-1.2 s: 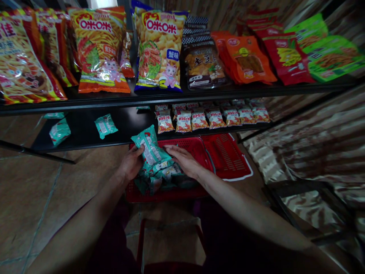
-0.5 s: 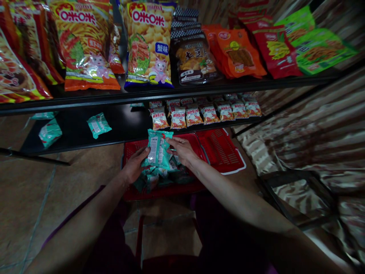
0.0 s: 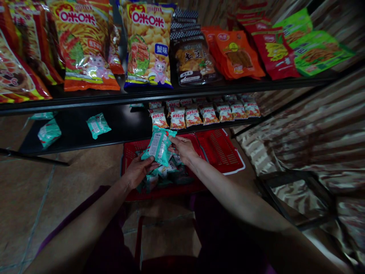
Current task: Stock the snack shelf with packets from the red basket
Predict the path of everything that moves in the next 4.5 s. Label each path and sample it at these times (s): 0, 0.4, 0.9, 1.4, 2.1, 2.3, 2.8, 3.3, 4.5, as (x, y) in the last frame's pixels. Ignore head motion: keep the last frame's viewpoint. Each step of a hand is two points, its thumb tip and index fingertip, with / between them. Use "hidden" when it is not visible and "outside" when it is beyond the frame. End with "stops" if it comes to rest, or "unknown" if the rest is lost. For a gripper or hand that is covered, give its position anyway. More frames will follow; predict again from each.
teal and white snack packet: (160, 146) (159, 147) (155, 143) (155, 139) (150, 151) (148, 152) (146, 155) (147, 154) (151, 154)
left hand: (156, 158)/(155, 154) (154, 153)/(155, 150) (151, 152)/(150, 147) (164, 170)/(160, 152) unknown
right hand: (168, 137)/(170, 140) (165, 138)/(169, 142) (166, 140)/(166, 140) (156, 149)/(155, 141) (156, 152)/(155, 148) (155, 155)/(155, 150) (153, 159)/(152, 153) (153, 157)/(152, 152) (160, 142)/(161, 143)

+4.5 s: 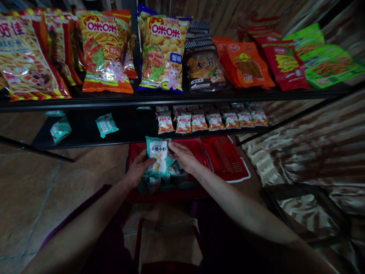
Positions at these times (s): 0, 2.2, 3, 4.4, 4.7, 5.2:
teal and white snack packet: (158, 156) (165, 151) (156, 140) (155, 157) (153, 159) (156, 149)
left hand: (157, 159)/(156, 150) (154, 158)/(151, 155) (157, 155)/(155, 153) (142, 147)/(139, 143) (139, 144)/(136, 144) (147, 149)/(145, 145)

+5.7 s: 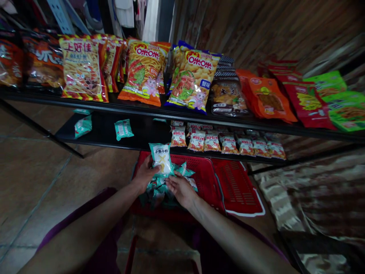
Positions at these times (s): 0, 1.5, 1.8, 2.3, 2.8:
teal and white snack packet: (161, 159) (159, 164) (157, 167) (156, 163) (158, 160)
left hand: (164, 166)/(158, 155) (157, 165)/(157, 165) (156, 166)/(154, 165) (153, 163)/(150, 163) unknown
right hand: (170, 175)/(174, 172) (164, 169)/(166, 163) (163, 170)/(165, 168) stops

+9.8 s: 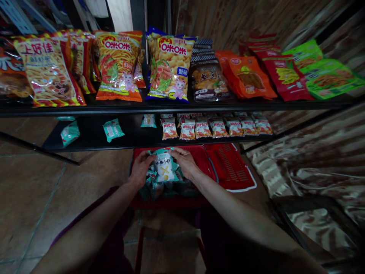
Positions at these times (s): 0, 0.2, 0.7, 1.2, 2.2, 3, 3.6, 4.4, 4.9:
teal and white snack packet: (164, 166) (163, 168) (163, 169) (163, 171) (171, 164) (169, 162) (158, 153) stops
left hand: (157, 155)/(154, 154) (156, 157)/(153, 157) (153, 154)/(151, 156) (153, 152)/(151, 156) (168, 167)/(167, 163) (167, 165)/(165, 162) (157, 159)/(157, 154) (155, 156)/(155, 154) (154, 157)/(155, 154)
right hand: (168, 151)/(169, 152) (168, 153)/(169, 154) (169, 154)/(167, 155) (169, 153)/(167, 154) (178, 147)/(179, 148) (178, 145)/(178, 148) (167, 157)/(167, 157) (166, 160)/(167, 161) (164, 160)/(170, 161)

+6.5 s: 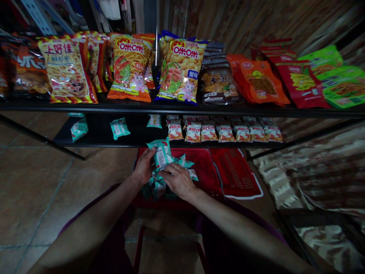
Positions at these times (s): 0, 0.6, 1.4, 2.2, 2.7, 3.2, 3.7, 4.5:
teal and white snack packet: (161, 155) (165, 165) (168, 178) (160, 162) (157, 159) (157, 159) (157, 156) (159, 159)
right hand: (162, 176)/(159, 175) (174, 156)/(171, 149) (173, 155)/(171, 151) (168, 164)/(169, 157) (162, 172)/(167, 172) (162, 172)/(169, 172) (168, 163)/(171, 164) (167, 163)/(169, 160)

